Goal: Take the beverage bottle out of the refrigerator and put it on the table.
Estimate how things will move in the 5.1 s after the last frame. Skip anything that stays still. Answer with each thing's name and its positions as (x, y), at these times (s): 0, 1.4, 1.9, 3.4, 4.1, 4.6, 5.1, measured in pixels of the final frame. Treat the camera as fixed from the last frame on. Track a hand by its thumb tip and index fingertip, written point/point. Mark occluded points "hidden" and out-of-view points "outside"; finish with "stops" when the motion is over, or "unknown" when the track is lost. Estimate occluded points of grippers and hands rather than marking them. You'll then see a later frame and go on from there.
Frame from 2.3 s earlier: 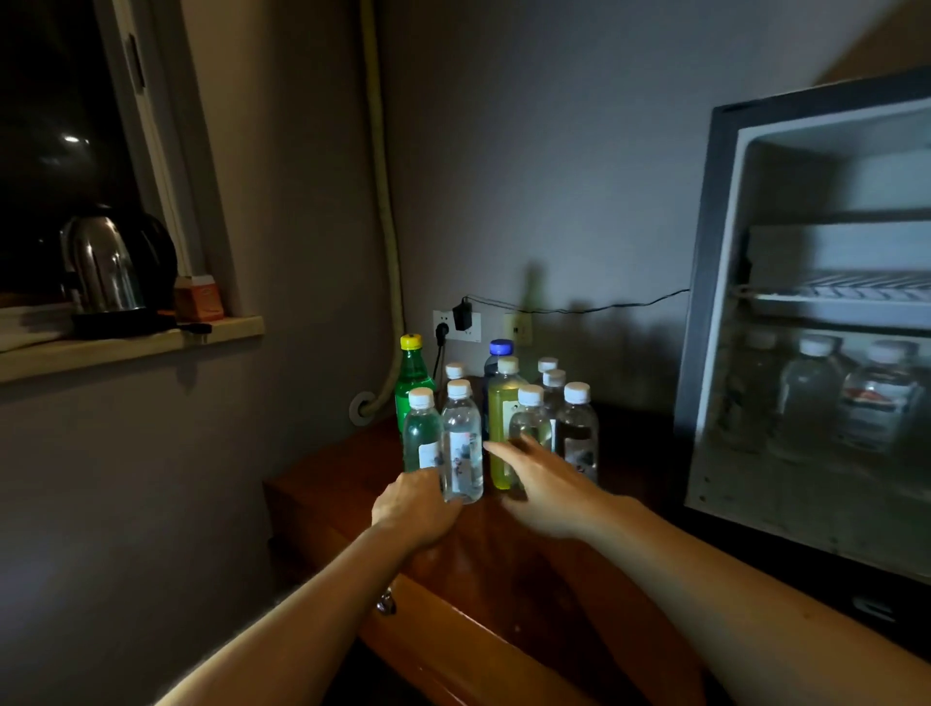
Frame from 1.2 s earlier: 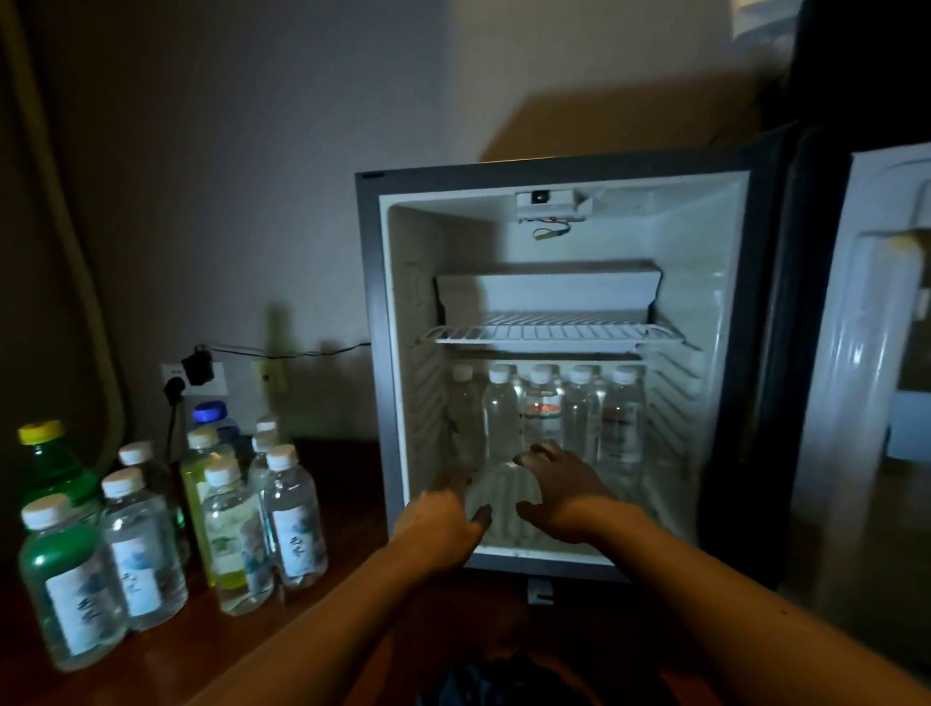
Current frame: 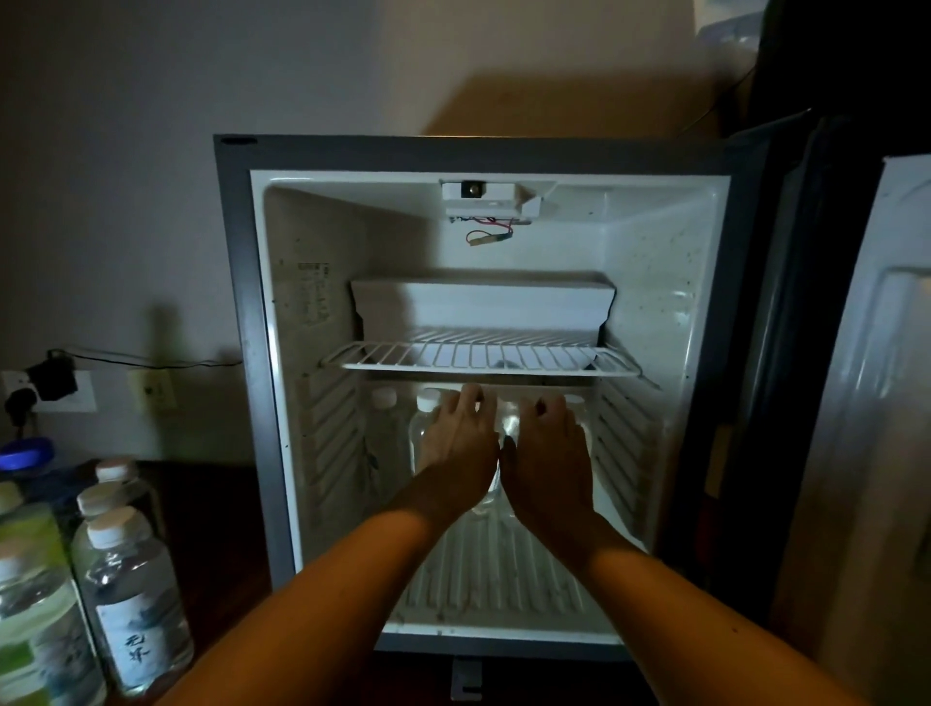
clear water bottle with white cap: (482, 448) (429, 526) (433, 521) outside outside outside outside
clear water bottle with white cap: (535, 444) (490, 516) (495, 520) (245, 662) outside outside outside
left hand: (496, 431)/(493, 382) (424, 464)/(427, 438) (458, 507)/(433, 461) outside/(103, 658) outside outside outside
right hand: (514, 440)/(522, 411) (479, 472)/(472, 462) (474, 462)/(474, 461) (143, 676)/(185, 632) outside outside outside

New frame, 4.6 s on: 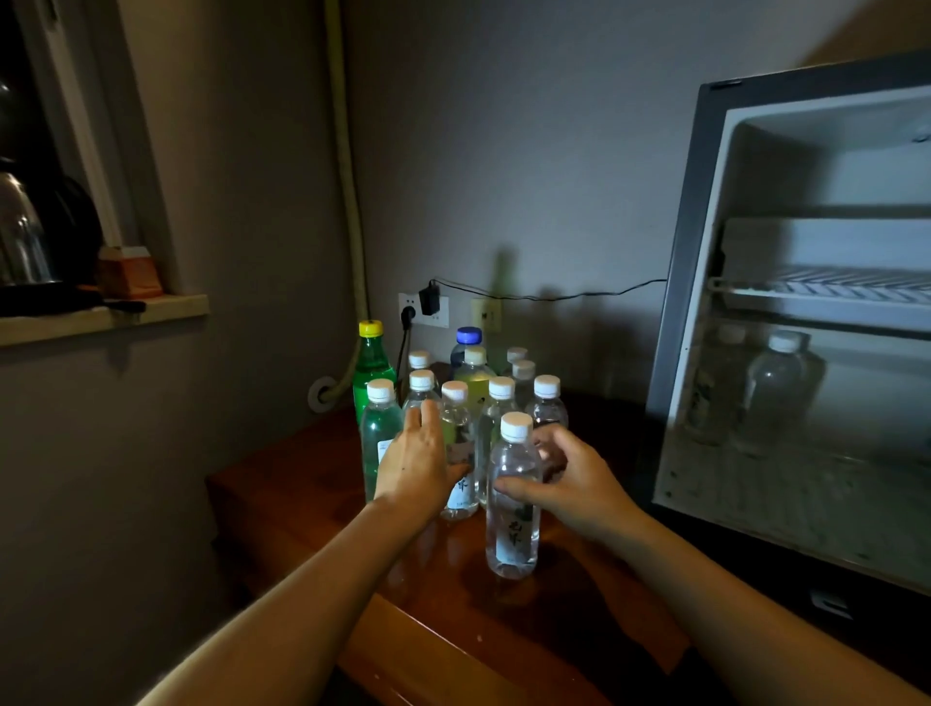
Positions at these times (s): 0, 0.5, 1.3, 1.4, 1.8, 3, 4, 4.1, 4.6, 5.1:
clear water bottle with white cap: (514, 496) (440, 485) (413, 457) stops
clear water bottle with white cap: (717, 383) (717, 383) (717, 383) (717, 383) (717, 383) (717, 383) (735, 384) (760, 388) (785, 400) (792, 427)
clear water bottle with white cap: (771, 393) (771, 393) (771, 393) (771, 393) (771, 393) (771, 393) (808, 405) (806, 404) (843, 415) (865, 438)
left hand: (467, 462)/(439, 412) (447, 524)/(421, 454) (422, 491)/(404, 492) (438, 488)/(424, 490) (550, 483)/(520, 424) (779, 456)/(722, 404) (773, 438)/(719, 391) (784, 438)/(730, 386) (819, 424)/(741, 379) (846, 453)/(773, 412)
right hand: (497, 486)/(519, 450) (427, 476)/(458, 443) (444, 522)/(424, 471) (459, 518)/(444, 470) (572, 489)/(567, 427) (782, 432)/(786, 391) (772, 418)/(815, 401) (776, 420)/(817, 399) (805, 427)/(844, 406) (832, 454)/(848, 430)

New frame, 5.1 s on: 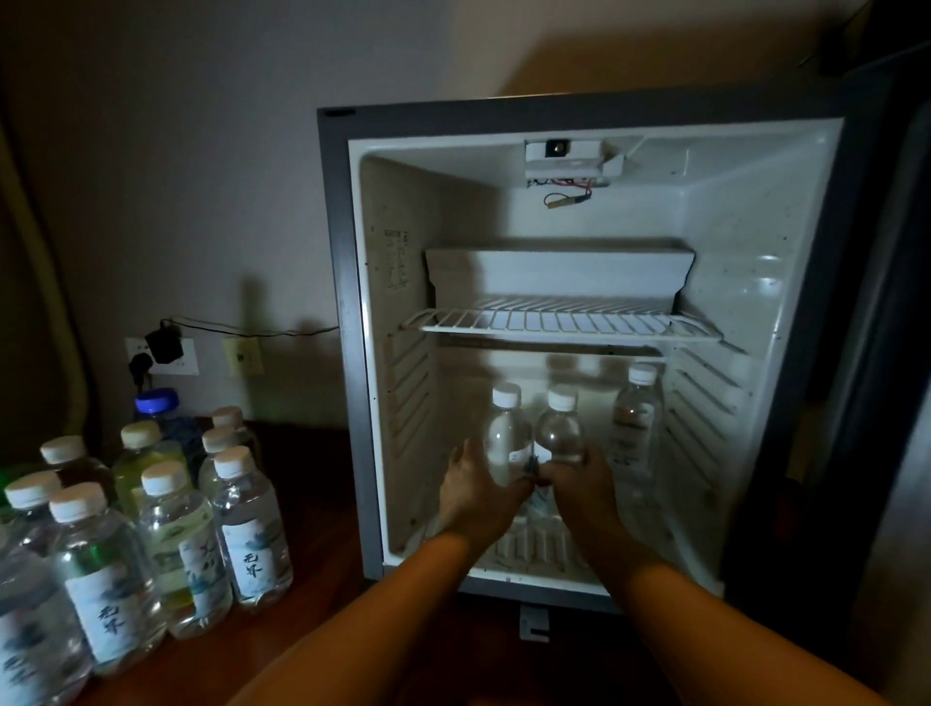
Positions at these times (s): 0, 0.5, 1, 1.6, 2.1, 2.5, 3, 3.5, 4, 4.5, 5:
clear water bottle with white cap: (506, 451) (440, 513) (304, 579) (173, 618) (172, 606) (176, 601) (185, 592) (194, 593) (225, 577) (246, 548) (241, 538)
clear water bottle with white cap: (559, 451) (522, 487) (398, 563) (254, 597) (244, 575) (248, 555) (273, 516) (269, 517) (283, 510) stops
left hand: (538, 473)/(488, 440) (474, 550)/(436, 497) (331, 610)/(294, 556) (197, 642)/(132, 568) (198, 638)/(131, 576) (199, 634)/(132, 573) (206, 638)/(149, 577) (212, 645)/(166, 577) (237, 615)/(183, 546) (246, 566)/(198, 490) (266, 551)/(217, 504)
right hand: (534, 473)/(546, 446) (500, 509)/(507, 478) (373, 579)/(387, 526) (222, 602)/(265, 540) (222, 589)/(254, 531) (239, 562)/(264, 513) (258, 518)/(291, 464) (265, 506)/(316, 442) (269, 509)/(293, 471) (256, 528)/(261, 507) (284, 564)/(284, 541)

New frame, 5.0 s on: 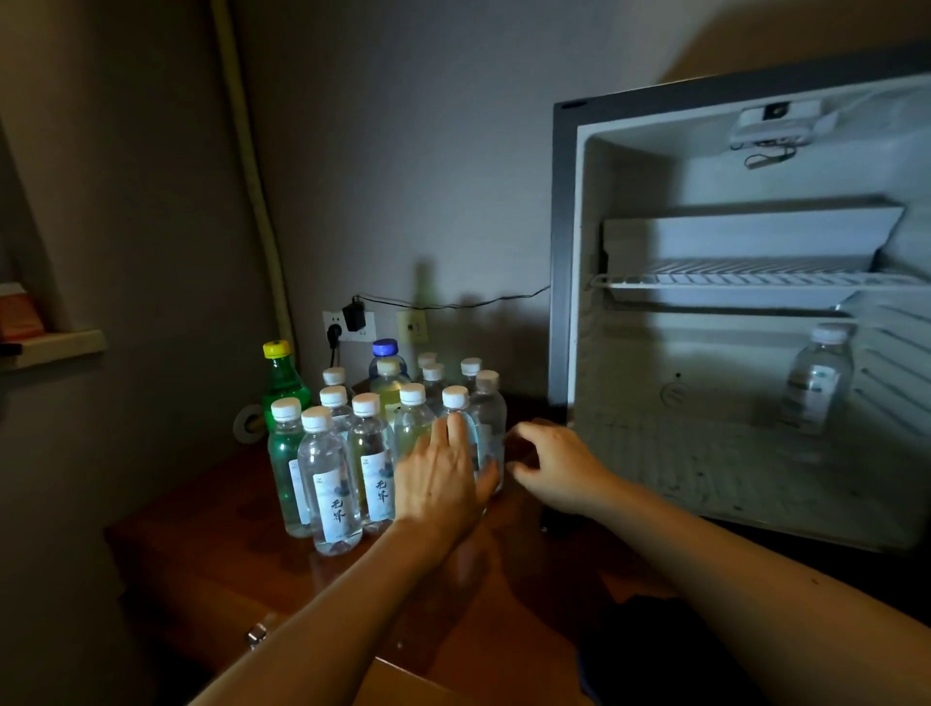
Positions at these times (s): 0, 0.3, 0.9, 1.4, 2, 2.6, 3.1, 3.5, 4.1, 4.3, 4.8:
clear water bottle with white cap: (815, 389) (815, 389) (815, 389) (805, 356) (765, 412) (723, 432) (610, 446) (516, 473) (426, 491) stops
left hand: (497, 448)/(459, 412) (564, 449)/(545, 422) (749, 470)/(710, 407) (807, 438)/(763, 392) (806, 446)/(765, 396) (753, 482)/(716, 428) (648, 510)/(596, 449) (531, 508)/(506, 464) (440, 520)/(409, 479) (433, 512)/(397, 484) (464, 517)/(434, 534)
right hand: (505, 462)/(502, 448) (598, 448)/(593, 434) (764, 419)/(775, 363) (779, 379)/(802, 309) (770, 374)/(771, 345) (749, 355)/(732, 341) (609, 378)/(621, 380) (517, 398)/(496, 388) (425, 431)/(409, 409) (426, 435)/(403, 416) (487, 482)/(459, 436)

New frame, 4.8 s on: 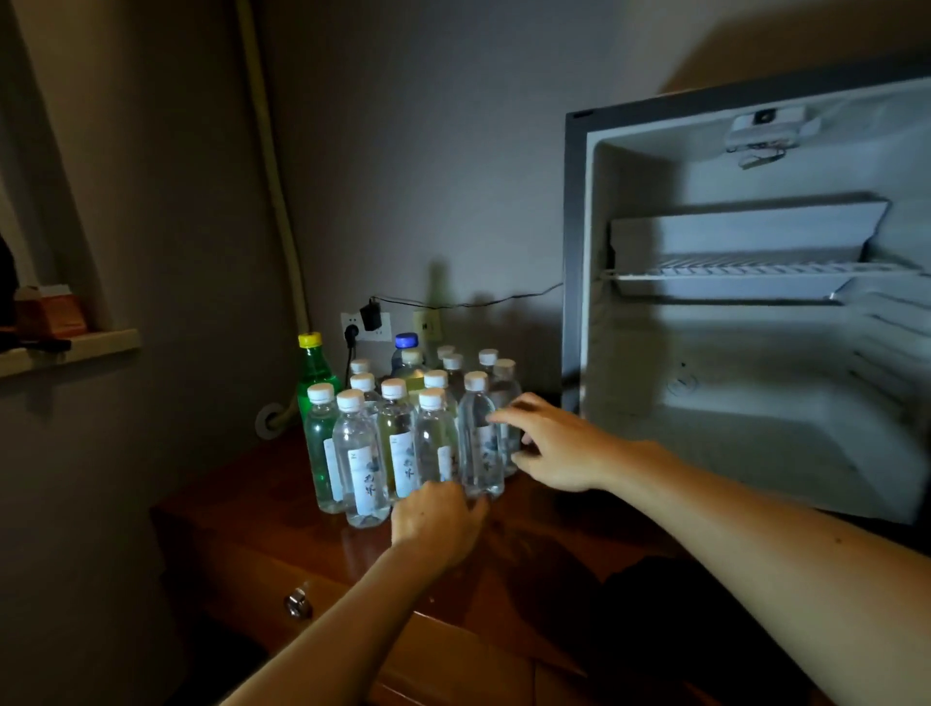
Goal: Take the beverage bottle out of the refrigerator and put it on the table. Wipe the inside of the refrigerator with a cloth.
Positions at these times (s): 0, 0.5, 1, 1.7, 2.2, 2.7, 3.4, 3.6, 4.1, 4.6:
dark cloth: (695, 626) (699, 614) (698, 584) (769, 477) (768, 454) (754, 431) (759, 447) (764, 467) (727, 457) (695, 423)
left hand: (487, 486)/(459, 503) (684, 624)/(661, 563) (700, 589)/(691, 549) (798, 509)/(795, 452) (783, 465)/(774, 435) (737, 431)/(749, 420) (751, 452)/(766, 443) (775, 478)/(776, 462) (722, 488)/(714, 446) (671, 426)/(668, 419)
right hand: (508, 452)/(481, 413) (678, 596)/(652, 543) (716, 605)/(698, 556) (807, 505)/(815, 433) (784, 489)/(775, 430) (759, 435)/(757, 401) (764, 457)/(763, 433) (773, 496)/(774, 442) (709, 476)/(705, 434) (674, 428)/(666, 401)

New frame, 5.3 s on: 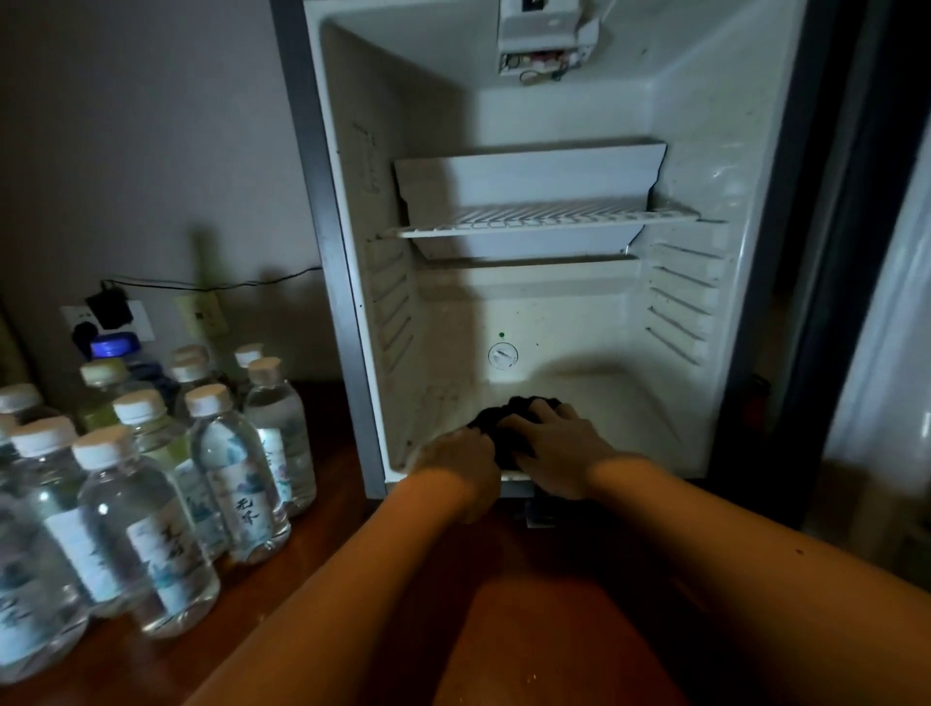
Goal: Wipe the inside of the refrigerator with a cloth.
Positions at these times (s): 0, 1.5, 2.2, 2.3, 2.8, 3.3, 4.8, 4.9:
dark cloth: (515, 426) (491, 390) (489, 454) (486, 454) (487, 425) (464, 404) (422, 400) (433, 402)
left hand: (487, 453)/(489, 449) (465, 415)/(458, 389) (453, 482)/(455, 454) (447, 499)/(459, 449) (409, 460)/(360, 422) (401, 423)/(361, 380) (398, 400)/(376, 360) (396, 398)/(379, 362)
right hand: (507, 448)/(492, 418) (470, 410)/(459, 374) (484, 478)/(468, 433) (499, 496)/(470, 438) (505, 408)/(508, 372) (426, 422)/(436, 394) (416, 382)/(404, 366) (425, 374)/(414, 361)

